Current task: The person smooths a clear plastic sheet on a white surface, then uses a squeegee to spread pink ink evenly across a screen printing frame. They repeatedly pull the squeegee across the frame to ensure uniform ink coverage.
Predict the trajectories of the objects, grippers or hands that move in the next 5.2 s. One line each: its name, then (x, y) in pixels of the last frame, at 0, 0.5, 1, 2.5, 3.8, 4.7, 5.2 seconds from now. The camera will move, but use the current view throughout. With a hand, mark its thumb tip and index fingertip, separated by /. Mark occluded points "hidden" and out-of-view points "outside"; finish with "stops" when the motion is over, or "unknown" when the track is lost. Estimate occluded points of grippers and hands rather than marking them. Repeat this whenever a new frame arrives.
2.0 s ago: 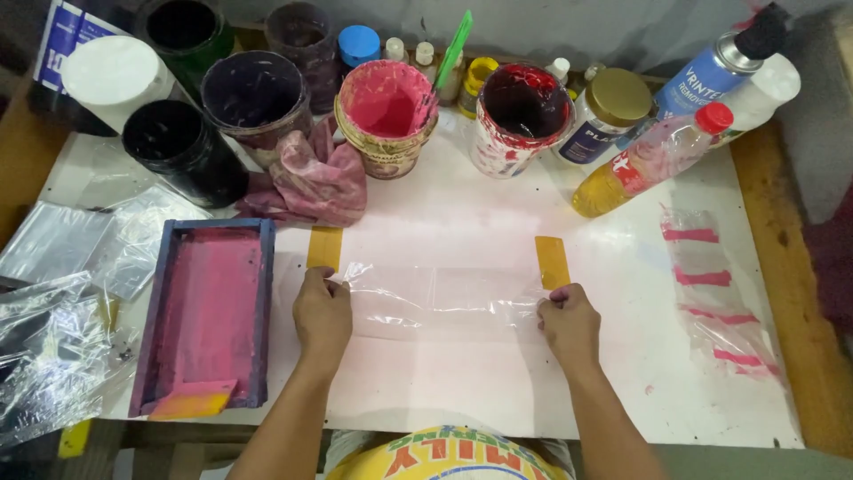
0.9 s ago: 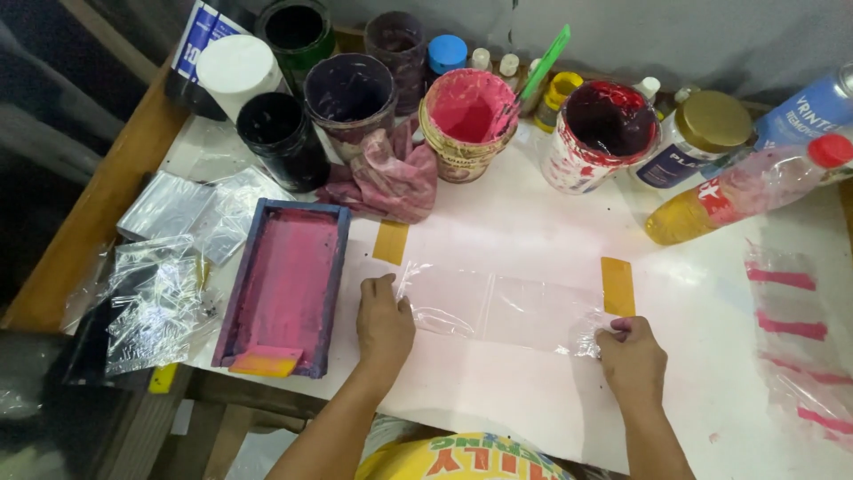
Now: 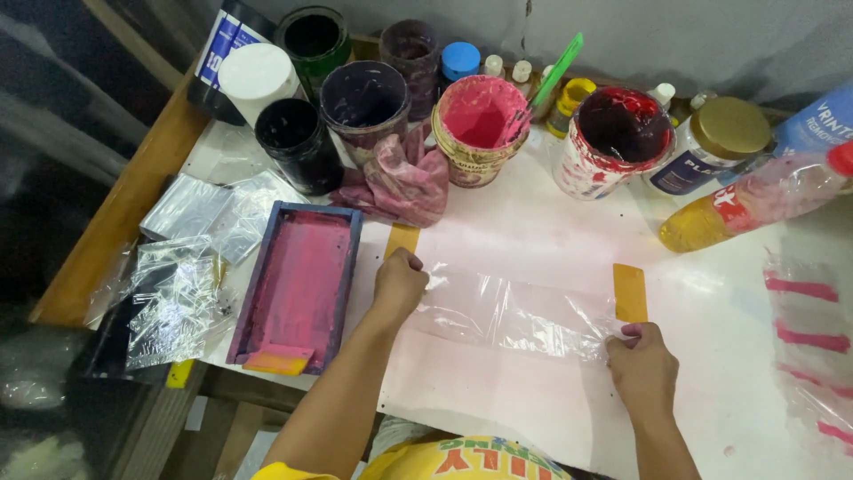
left hand: (414, 277)/(418, 270) (422, 272)/(420, 261) (417, 265)/(413, 252) (432, 299)/(411, 271) (419, 332)/(436, 322) (398, 333)/(414, 322) (519, 350)/(514, 310)
right hand: (618, 341)/(624, 336) (619, 343)/(623, 336) (618, 342)/(623, 335) (615, 345)/(624, 338) (622, 352)/(628, 344) (620, 355)/(624, 349) (533, 343)/(539, 310)

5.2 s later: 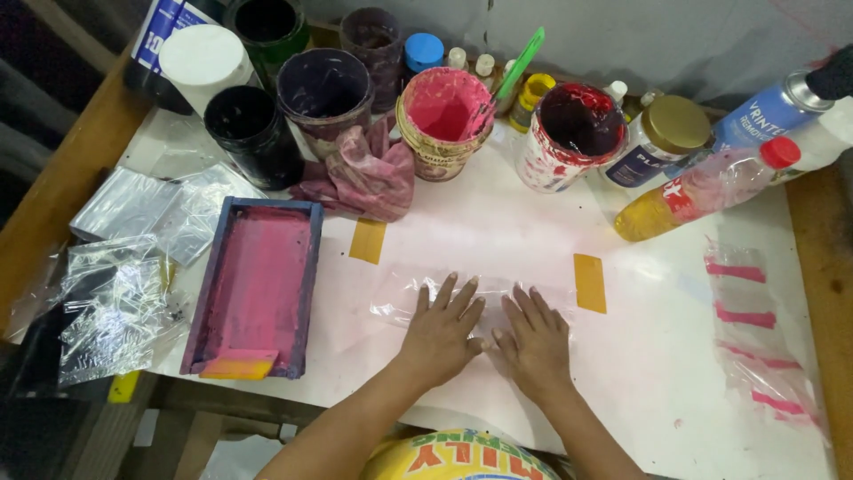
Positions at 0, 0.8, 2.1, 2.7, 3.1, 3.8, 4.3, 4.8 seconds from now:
left hand: (487, 339)/(481, 300) (391, 274)/(377, 269) (379, 265)/(386, 266) (383, 269)/(390, 263) (405, 272)/(398, 271) (390, 265)/(380, 262) (371, 262)/(374, 262) (481, 371)/(465, 311)
right hand: (500, 331)/(505, 299) (508, 338)/(531, 306) stops

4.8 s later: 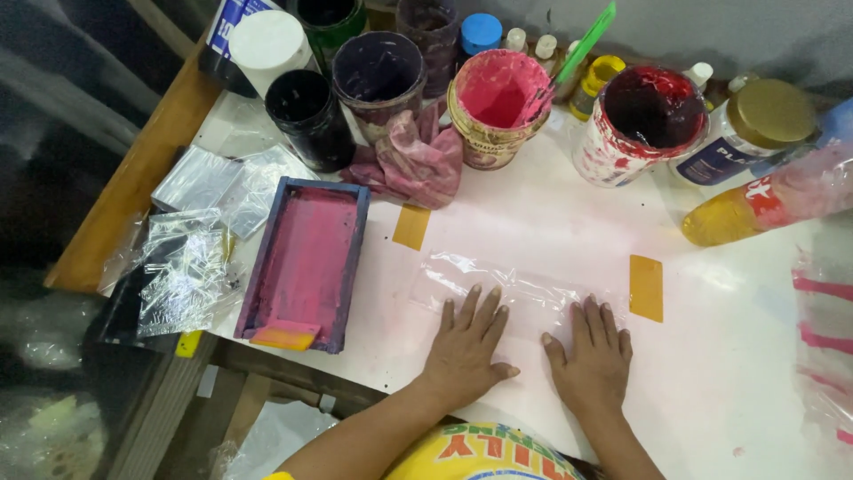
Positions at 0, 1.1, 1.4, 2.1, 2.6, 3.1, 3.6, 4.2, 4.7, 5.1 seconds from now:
left hand: (517, 369)/(505, 306) (416, 258)/(411, 264) (414, 258)/(410, 265) (417, 262)/(416, 258) (420, 262)/(418, 265) (413, 261)/(411, 258) (491, 311)/(479, 277) (444, 299)/(412, 264) (412, 295)/(405, 262) (407, 315)/(411, 291)
right hand: (549, 337)/(577, 305) (549, 339)/(575, 307) (551, 341)/(578, 309) (583, 332)/(616, 307) (620, 301)/(627, 303) stops

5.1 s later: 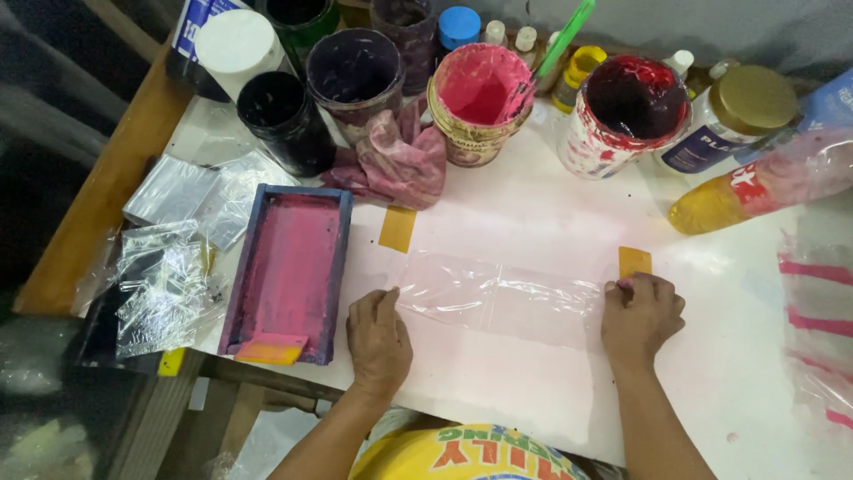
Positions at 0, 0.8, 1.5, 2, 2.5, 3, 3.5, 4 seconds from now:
left hand: (397, 313)/(400, 289) (419, 307)/(407, 289) (470, 307)/(459, 281) (489, 308)/(478, 269) (484, 308)/(476, 265) (485, 308)/(476, 266) (488, 310)/(475, 268) (475, 297)/(462, 258)
right hand: (614, 289)/(622, 292) (611, 288)/(619, 289) (613, 288)/(622, 289) (660, 294)/(662, 289) (621, 313)/(626, 305) (617, 290)/(618, 297) (613, 286)/(621, 290) (615, 292)/(622, 298)

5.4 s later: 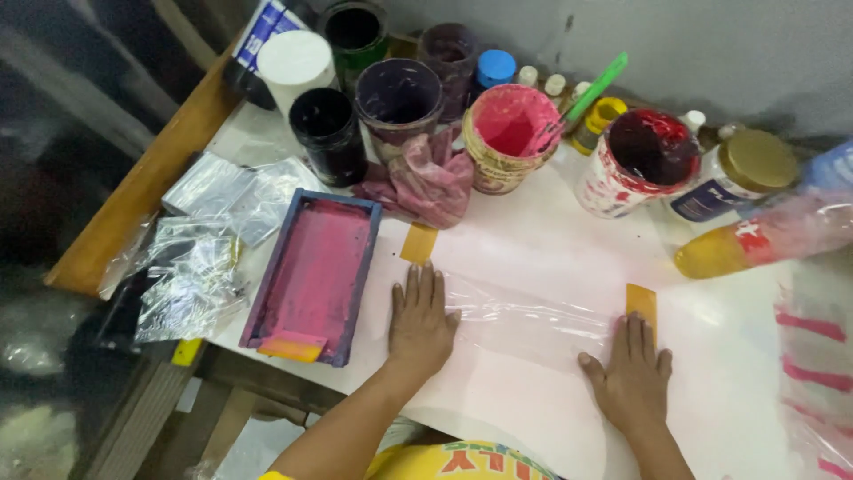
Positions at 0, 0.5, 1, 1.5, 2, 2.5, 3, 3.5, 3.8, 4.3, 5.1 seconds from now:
blue screen printing frame with pink ink: (315, 275) (315, 275) (323, 276) (326, 272) (447, 301) (586, 345) (578, 342) (604, 349) (605, 351) (603, 355) (609, 357)
left hand: (457, 313)/(437, 273) (418, 329)/(409, 303) (260, 272)/(253, 271) (266, 289)/(262, 295) (401, 321)/(390, 319) (553, 357)/(544, 349) (548, 353)/(536, 339) (569, 365)/(563, 344) (566, 369)/(562, 345) (567, 375)/(565, 348) (570, 381)/(568, 353)
right hand: (586, 352)/(624, 317) (585, 357)/(606, 328) (366, 309)/(373, 299) (356, 308)/(359, 302) (496, 348)/(491, 330) (648, 403)/(641, 379) (641, 401)/(644, 372) (666, 410)/(665, 384) stops

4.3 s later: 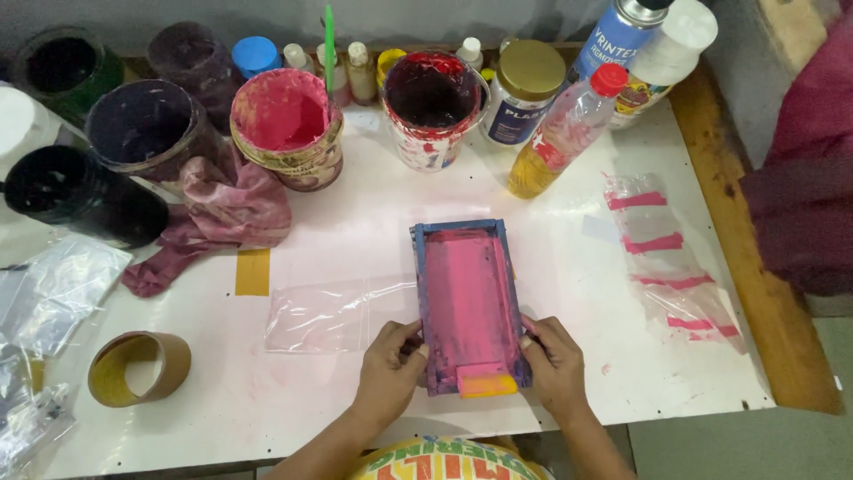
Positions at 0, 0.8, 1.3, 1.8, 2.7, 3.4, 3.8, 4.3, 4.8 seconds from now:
left hand: (425, 346)/(423, 318) (425, 352)/(425, 322) (427, 355)/(424, 324) (426, 354)/(423, 323) (412, 356)/(426, 337) (415, 379)/(424, 345) (419, 385)/(426, 347) stops

